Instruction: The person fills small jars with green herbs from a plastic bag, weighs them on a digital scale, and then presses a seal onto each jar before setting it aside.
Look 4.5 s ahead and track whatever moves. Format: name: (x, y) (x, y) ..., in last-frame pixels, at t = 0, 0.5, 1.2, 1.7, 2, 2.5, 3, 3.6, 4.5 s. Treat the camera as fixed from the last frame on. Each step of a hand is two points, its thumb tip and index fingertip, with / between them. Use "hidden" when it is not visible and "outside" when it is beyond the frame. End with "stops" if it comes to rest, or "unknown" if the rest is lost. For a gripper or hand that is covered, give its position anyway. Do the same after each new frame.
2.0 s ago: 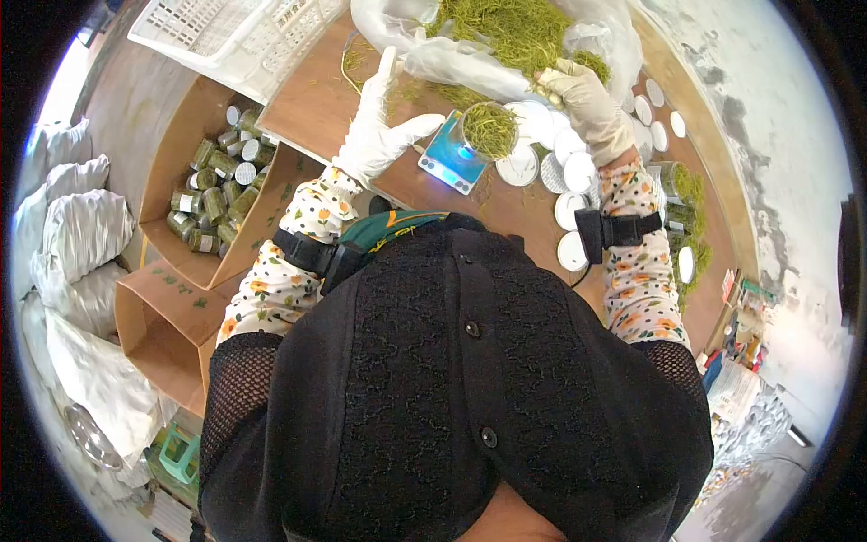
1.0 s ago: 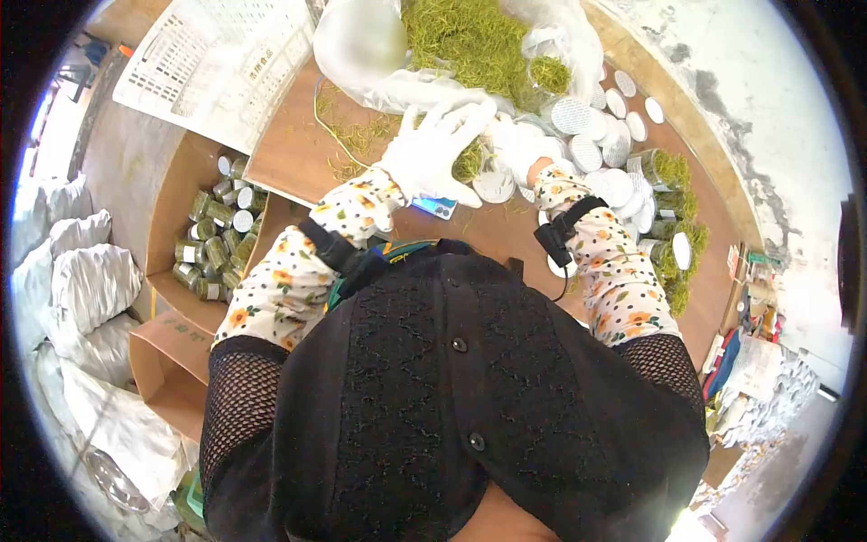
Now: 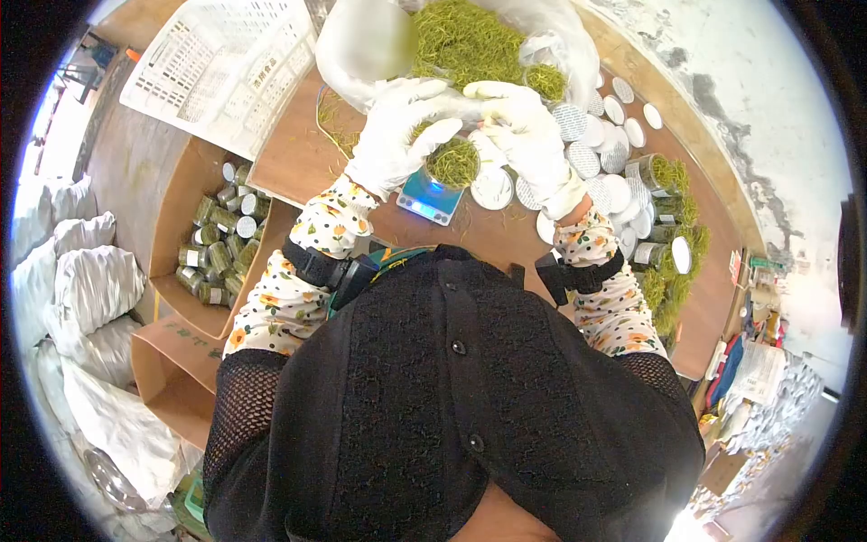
round silver jar lid: hidden hidden hidden (530, 141) (531, 141) (534, 141) (532, 143) (522, 138) (444, 155)
left hand: (452, 129)/(454, 102) (295, 278)/(288, 232) (488, 179)/(484, 157) (473, 154)/(486, 146) (479, 174)/(484, 160) (489, 178)/(477, 158) (489, 184)/(500, 150) (466, 128)/(437, 48) (453, 193)/(433, 133)
right hand: (489, 124)/(477, 116) (498, 154)/(493, 128) (501, 147)/(496, 118) (536, 145)/(541, 122) (540, 145)/(540, 120) (551, 152)/(547, 135) (556, 155)/(546, 138) (540, 147)/(535, 133) (447, 184)/(447, 148)

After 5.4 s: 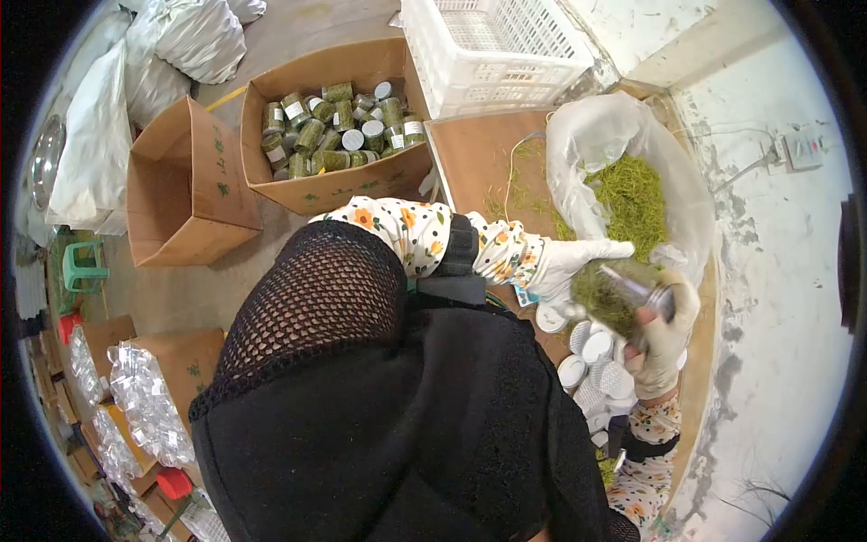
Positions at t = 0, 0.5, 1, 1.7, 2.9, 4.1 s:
clear jar of green herbs: (616, 295) (645, 235) (644, 322) (632, 403) (465, 128) hidden
round silver jar lid: (653, 295) (672, 262) hidden hidden hidden hidden
left hand: (629, 246)/(634, 297) (625, 257)/(627, 165) (611, 225)/(619, 246) unknown
right hand: (644, 307)/(658, 279) (681, 262)/(682, 233) (624, 368)/(638, 336) (638, 419)/(641, 409) (629, 446)/(633, 436) (553, 471)/(555, 482)

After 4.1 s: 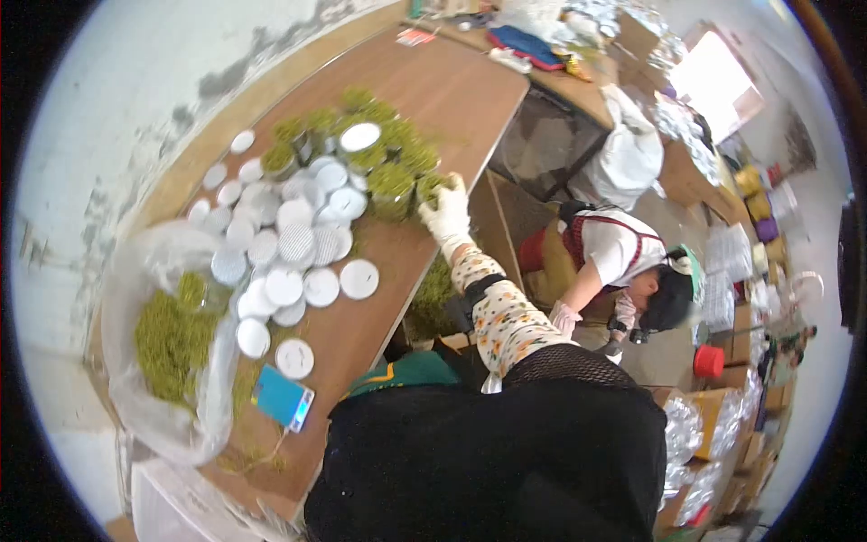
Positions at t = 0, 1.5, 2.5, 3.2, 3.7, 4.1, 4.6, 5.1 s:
clear jar of green herbs: (432, 194) (247, 391) stops
left hand: (256, 499)/(227, 498) (284, 509)/(249, 516) (347, 535)/outside (311, 511)/(281, 525) (288, 490)/(254, 501) (292, 493)/(260, 502) (303, 509)/(276, 518) (318, 514)/(294, 525)
right hand: (425, 206)/(435, 192) (264, 403)/(239, 394) (195, 348)/(189, 335) (161, 352)/(166, 352) (232, 396)/(227, 387) (243, 400)/(239, 390) (183, 333)/(176, 324) (177, 325)/(178, 319)

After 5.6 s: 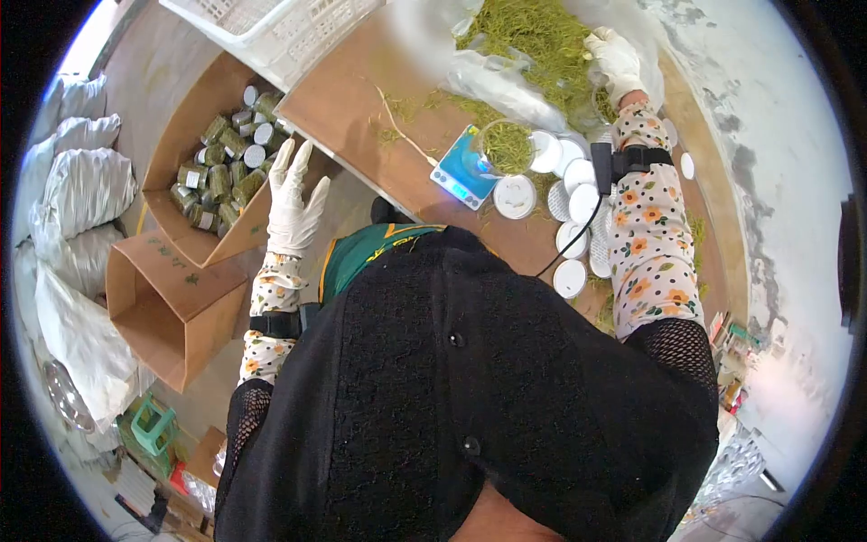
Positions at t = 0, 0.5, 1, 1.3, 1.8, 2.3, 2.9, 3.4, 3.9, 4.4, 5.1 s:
round silver jar lid with white liner: (515, 196) (515, 196) (515, 196) (515, 196) (515, 196) (514, 195) (583, 147) (595, 144) (620, 125) (555, 179) (568, 162)
pinch of green herbs: (591, 57) (558, 103) (502, 143) (498, 150) hidden hidden hidden hidden hidden hidden hidden
left hand: (321, 184)/(308, 144) (323, 177)/(311, 138) (328, 174)/(319, 134) (329, 172)/(323, 134) (334, 178)/(328, 139) (342, 172)/(343, 133) (363, 171)/(361, 129) (593, 138)/(591, 134) (551, 58)/(543, 72) (497, 80)/(521, 117) (515, 202)/(560, 162)
right hand: (585, 38)/(589, 31) (569, 103)/(562, 101) (512, 144)/(511, 144) (511, 145)/(510, 143) (587, 142)/(584, 144) (516, 202)/(531, 178) (586, 164)/(573, 135) (578, 180)/(645, 125) (655, 134)/(631, 94) (574, 163)/(564, 148) (561, 150)/(552, 146)

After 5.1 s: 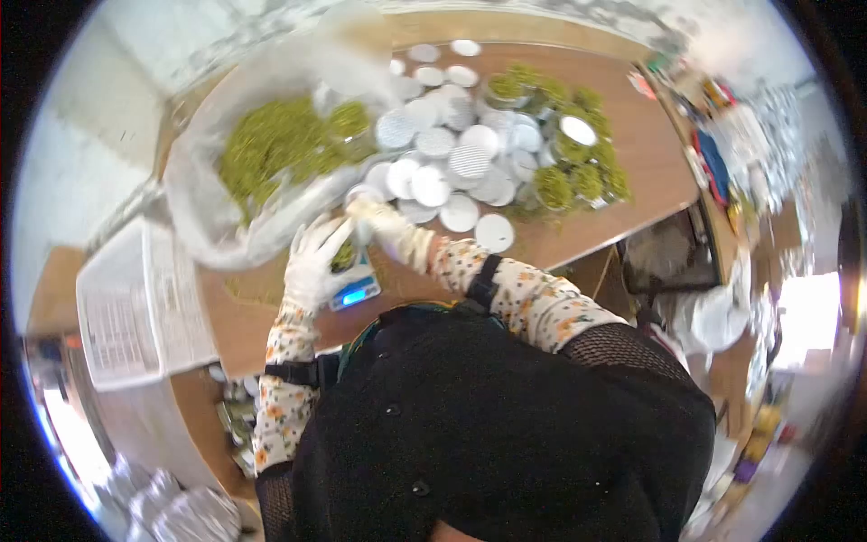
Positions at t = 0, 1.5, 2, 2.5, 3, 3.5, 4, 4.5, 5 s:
clear jar of green herbs: (341, 252) (341, 252) (339, 248) (337, 254) (339, 266) (337, 261) (275, 262) (260, 239) (319, 343)
round silver jar lid with white liner: (363, 202) (357, 219) (334, 223) (312, 263) (332, 261) (333, 262) (275, 247) (255, 249) (278, 417)
left hand: (365, 273)/(349, 220) (365, 266)/(335, 203) (355, 280)/(305, 235) (357, 268)/(317, 240) (358, 279)/(327, 232) (316, 296)/(295, 255) (230, 270)/(254, 231) (225, 273)/(219, 240) (268, 326)/(303, 313)
right hand: (348, 206)/(342, 211) (364, 187)/(358, 201) (319, 225)/(316, 212) (327, 285)/(300, 248) (340, 292)/(311, 270) (344, 284)/(307, 256) (266, 273)/(242, 223) (250, 219)/(237, 195) (331, 389)/(323, 406)

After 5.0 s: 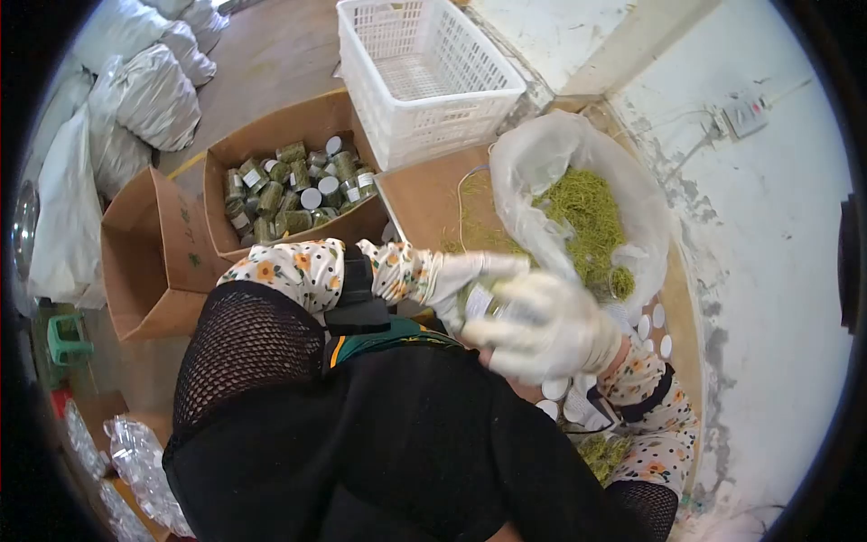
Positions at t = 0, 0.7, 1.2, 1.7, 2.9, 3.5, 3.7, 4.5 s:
clear jar of green herbs: (485, 306) (498, 185) (533, 186) (346, 152) hidden hidden hidden hidden
clear jar of green herbs: (585, 453) (585, 453) (585, 453) (585, 453) (585, 440) (612, 439) (622, 385) (531, 289)
round silver jar lid with white liner: (508, 309) (548, 185) hidden hidden hidden hidden hidden hidden
left hand: (519, 262)/(529, 296) (477, 158)/(474, 143) (527, 189)/(524, 153) (362, 142)/(343, 120) (472, 235)/(492, 214) (472, 228)/(489, 208) (463, 225)/(479, 202) (411, 226)/(422, 204)
right hand: (508, 352)/(500, 349) (542, 172)/(545, 148) (575, 182)/(562, 160) (503, 238)/(512, 218) (580, 432)/(592, 434) (611, 441)/(623, 438) (614, 396)/(633, 385) (526, 303)/(536, 290)

